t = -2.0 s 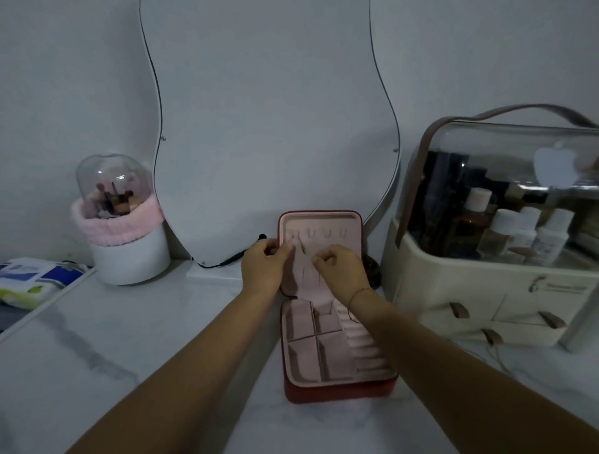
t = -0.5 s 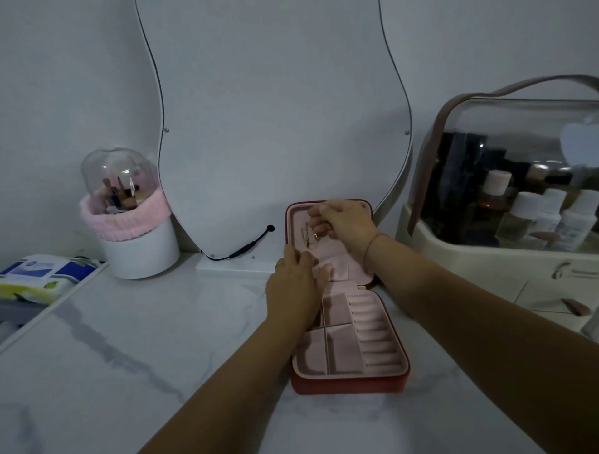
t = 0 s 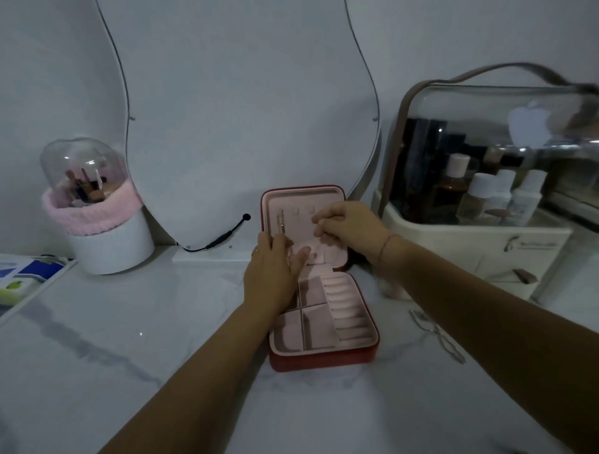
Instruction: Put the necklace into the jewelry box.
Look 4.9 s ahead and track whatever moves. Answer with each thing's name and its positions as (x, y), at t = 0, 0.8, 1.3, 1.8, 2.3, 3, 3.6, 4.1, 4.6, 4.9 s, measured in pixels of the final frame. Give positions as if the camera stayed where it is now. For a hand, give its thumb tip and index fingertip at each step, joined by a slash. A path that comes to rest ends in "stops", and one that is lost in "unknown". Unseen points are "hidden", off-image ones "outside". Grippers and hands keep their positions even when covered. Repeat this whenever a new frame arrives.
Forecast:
thin silver pendant necklace: (446, 343) (442, 339) (443, 338) (455, 312) (328, 243) (307, 248) (315, 248) (303, 230) (300, 224) (300, 224)
left hand: (305, 246)/(289, 244) (422, 310)/(423, 311) (421, 312)/(420, 311) (452, 257)/(452, 260) (335, 172)/(339, 184) (289, 217)/(291, 227) (293, 232)/(293, 251) (289, 229)/(289, 248) (365, 256)/(353, 272) (399, 291)/(384, 307)
right hand: (321, 226)/(312, 222) (422, 311)/(419, 309) (429, 302)/(431, 311) (462, 236)/(452, 244) (347, 174)/(347, 181) (307, 210)/(312, 218) (316, 233)/(309, 247) (313, 203)/(303, 208) (451, 301)/(448, 301) (464, 315)/(467, 316)

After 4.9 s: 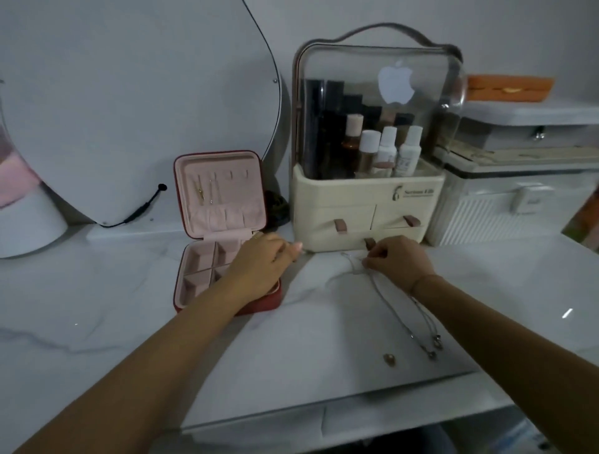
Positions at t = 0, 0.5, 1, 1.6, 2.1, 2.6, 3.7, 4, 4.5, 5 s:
silver chain necklace: (393, 311) (394, 316) (374, 295) (275, 202) (233, 205) (236, 202) (234, 196) (231, 189) stops
left hand: (299, 241)/(293, 259) (297, 243)/(293, 262) (328, 218)/(342, 232) (249, 129)/(262, 146) (215, 164)/(218, 172) (223, 193)/(223, 205) (211, 191)/(221, 205) (213, 196)/(221, 210) (267, 231)/(266, 250) (278, 245)/(278, 245)
right hand: (363, 258)/(367, 259) (371, 257)/(369, 240) (349, 229)/(347, 245) (263, 131)/(269, 151) (241, 159)/(244, 166) (234, 192)/(236, 207) (234, 168)/(223, 175) (272, 208)/(264, 213) (394, 266)/(402, 270) (380, 251)/(385, 258)

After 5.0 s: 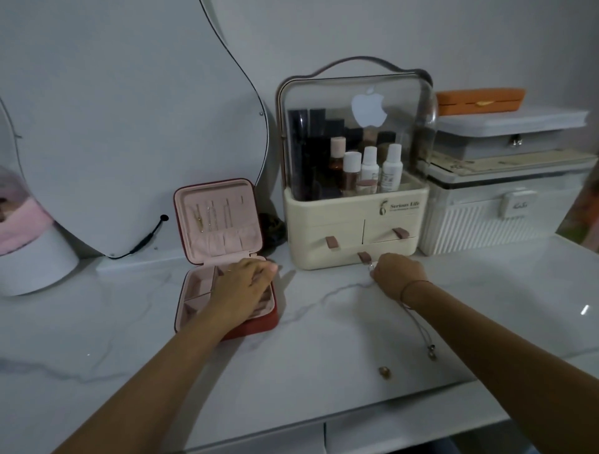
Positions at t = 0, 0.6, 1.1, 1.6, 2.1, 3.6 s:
necklace with dark pendant: (417, 324) (358, 268) (271, 239) (208, 238) (236, 227) (229, 223)
left hand: (272, 265)/(274, 265) (320, 224)/(333, 233) (239, 189)/(251, 193) (190, 179)/(198, 187) (223, 192)/(228, 196) (220, 216)/(234, 239)
right hand: (374, 263)/(380, 270) (337, 217)/(337, 222) (243, 182)/(234, 179) (200, 184)/(200, 193) (249, 191)/(245, 196) (243, 195)/(233, 203)

